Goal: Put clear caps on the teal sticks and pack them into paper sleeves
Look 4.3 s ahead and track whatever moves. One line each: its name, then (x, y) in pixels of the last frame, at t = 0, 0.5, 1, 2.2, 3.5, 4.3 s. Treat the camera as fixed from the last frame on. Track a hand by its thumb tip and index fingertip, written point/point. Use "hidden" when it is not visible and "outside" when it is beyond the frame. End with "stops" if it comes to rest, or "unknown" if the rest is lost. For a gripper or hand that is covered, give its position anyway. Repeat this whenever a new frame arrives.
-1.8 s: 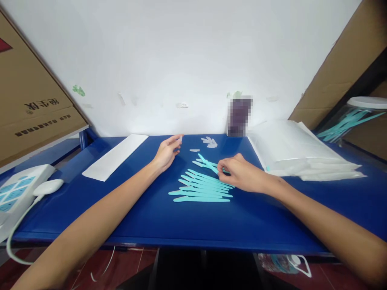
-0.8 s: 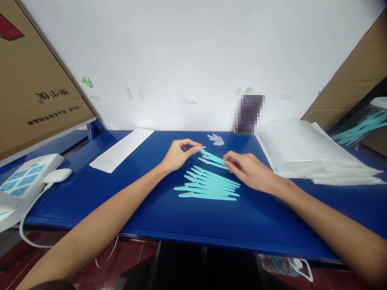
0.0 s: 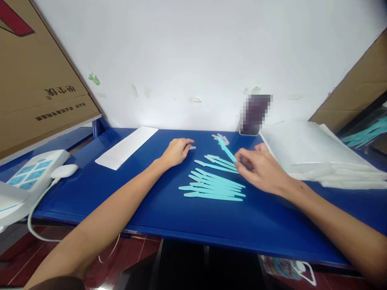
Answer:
teal stick: (229, 152) (225, 149) (223, 150) (222, 162) hidden hidden
clear cap: (192, 147) (207, 142) (206, 144) hidden hidden hidden
clear cap: hidden hidden hidden (201, 144) (197, 151) (204, 156)
left hand: (193, 148)/(197, 145) (205, 144)/(207, 137) (207, 145)/(208, 138) (197, 148)/(196, 150) (192, 154)/(195, 154) (204, 159)/(206, 156)
right hand: (235, 163)/(239, 166) (238, 155)/(232, 156) (238, 156)/(232, 157) (235, 172)/(238, 177) (237, 158)/(232, 159) (228, 166)/(228, 167)

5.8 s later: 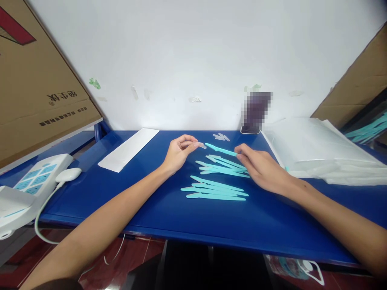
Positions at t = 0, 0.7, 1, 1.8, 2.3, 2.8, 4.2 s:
teal stick: (223, 151) (223, 160) hidden hidden hidden hidden hidden
teal stick: hidden hidden (216, 182) (221, 153) (221, 152) (221, 160) hidden
teal stick: hidden hidden hidden (219, 189) (219, 189) (219, 189) (220, 153)
clear cap: hidden (220, 137) (214, 140) (196, 144) (201, 149) (208, 156) hidden
left hand: (201, 143)/(196, 144) (218, 142)/(222, 138) (211, 142)/(215, 143) (194, 142)/(197, 145) (198, 144)/(202, 150) (206, 158)/(210, 157) (202, 148)/(199, 146)
right hand: (238, 156)/(237, 159) (229, 168)/(230, 173) (227, 185)/(226, 186) (238, 159)/(237, 160) (240, 155)/(241, 157) (233, 163)/(233, 166) (235, 160)/(229, 163)

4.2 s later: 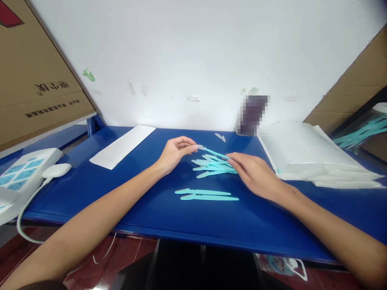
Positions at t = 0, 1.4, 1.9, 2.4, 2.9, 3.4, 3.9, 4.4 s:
pair of teal sticks: (208, 195) (209, 199) (216, 153) (220, 149) (221, 146) (222, 146) (220, 148) (218, 148)
clear cap: (219, 136) (199, 143) (184, 140) (197, 142) (197, 145) (198, 147) (198, 150) (201, 148)
left hand: (199, 148)/(195, 146) (199, 143)/(202, 146) (187, 143)/(187, 144) (194, 143)/(200, 142) (195, 144)/(198, 146) (197, 144)/(199, 147) (197, 146)/(200, 150) (195, 141)/(191, 137)
right hand: (230, 161)/(224, 163) (226, 197)/(229, 198) (233, 159)/(231, 163) (242, 153)/(231, 149) (247, 152)/(233, 144) (247, 152)/(233, 143) (247, 153)/(233, 145) (241, 155)/(229, 148)

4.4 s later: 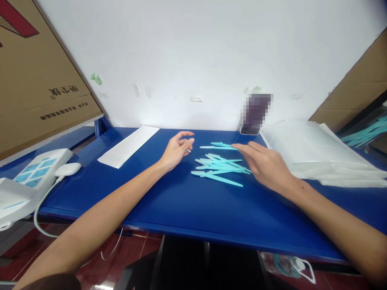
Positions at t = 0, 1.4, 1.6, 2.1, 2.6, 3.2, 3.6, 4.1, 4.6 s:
white paper sleeve: (129, 147) (129, 147) (129, 147) (128, 146) (170, 149) (169, 139) (170, 125) (126, 104) (147, 121)
bunch of teal sticks: (219, 168) (219, 168) (219, 168) (219, 168) (218, 167) (210, 166) (216, 150) (206, 161) (244, 126)
pair of teal sticks: (221, 147) (218, 148) (217, 155) hidden hidden hidden hidden hidden hidden
left hand: (198, 140)/(194, 136) (205, 147)/(202, 148) (181, 133)/(182, 141) (148, 134)/(140, 130) (187, 154)/(183, 138) (182, 143)/(177, 127) (177, 131)/(170, 115) (121, 105)/(119, 93) unknown
right hand: (244, 154)/(232, 147) (233, 154)/(228, 159) (233, 159)/(229, 163) (231, 164)/(235, 163) (221, 178)/(223, 159) (222, 169)/(222, 166) (219, 159)/(224, 160) (217, 166)/(222, 168) (226, 134)/(226, 134)

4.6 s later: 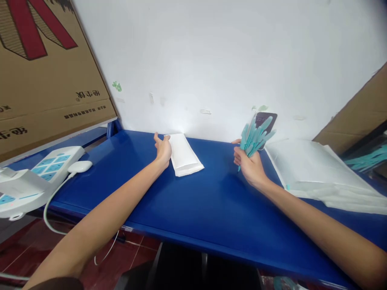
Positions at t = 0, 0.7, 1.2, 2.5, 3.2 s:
white paper sleeve: (164, 128) (185, 150) (185, 150) (178, 158) (188, 168)
bunch of teal sticks: (252, 141) (249, 157) (246, 168) (219, 165) (222, 167)
right hand: (234, 147)/(234, 146) (225, 160)/(238, 172) (225, 161)/(234, 166) (225, 167)/(227, 170) (228, 166)/(231, 165)

